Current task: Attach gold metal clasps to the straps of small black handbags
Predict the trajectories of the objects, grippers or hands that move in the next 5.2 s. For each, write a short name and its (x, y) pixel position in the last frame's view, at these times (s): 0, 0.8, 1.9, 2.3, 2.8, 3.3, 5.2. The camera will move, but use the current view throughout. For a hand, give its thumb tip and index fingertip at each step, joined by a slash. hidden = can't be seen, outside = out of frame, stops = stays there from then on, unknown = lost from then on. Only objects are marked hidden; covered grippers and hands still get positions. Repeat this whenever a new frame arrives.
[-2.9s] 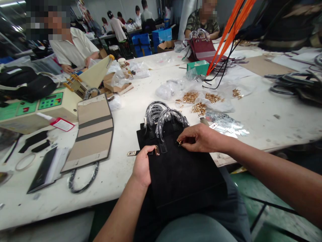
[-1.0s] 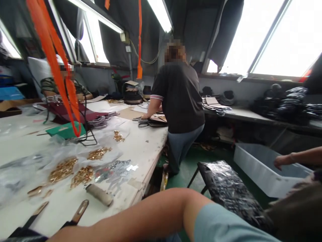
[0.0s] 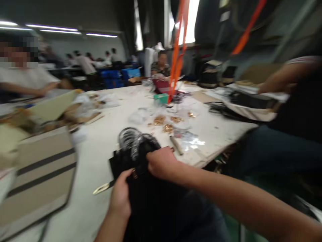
black handbag panel with beige lining: (153, 198) (155, 196) (150, 184) (147, 160) (144, 148) (154, 195) (156, 188)
left hand: (141, 161)/(147, 161) (129, 175)/(135, 176) (131, 174)/(131, 174) unknown

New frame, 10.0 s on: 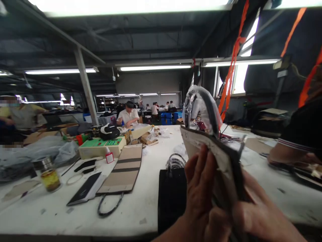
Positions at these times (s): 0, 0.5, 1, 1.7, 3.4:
black handbag panel with beige lining: (214, 171) (200, 198) (133, 213) (142, 196) (152, 191)
left hand: (224, 210)/(214, 155) (153, 156)/(134, 132) (100, 152)/(85, 126) outside (127, 158)/(132, 158)

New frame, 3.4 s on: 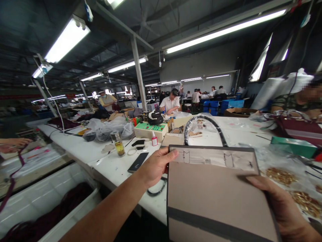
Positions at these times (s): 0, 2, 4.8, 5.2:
black handbag panel with beige lining: (216, 212) (167, 157) stops
left hand: (180, 152)/(184, 151) (157, 149)/(152, 143) unknown
right hand: (243, 179)/(236, 183) (185, 134)/(184, 134) unknown

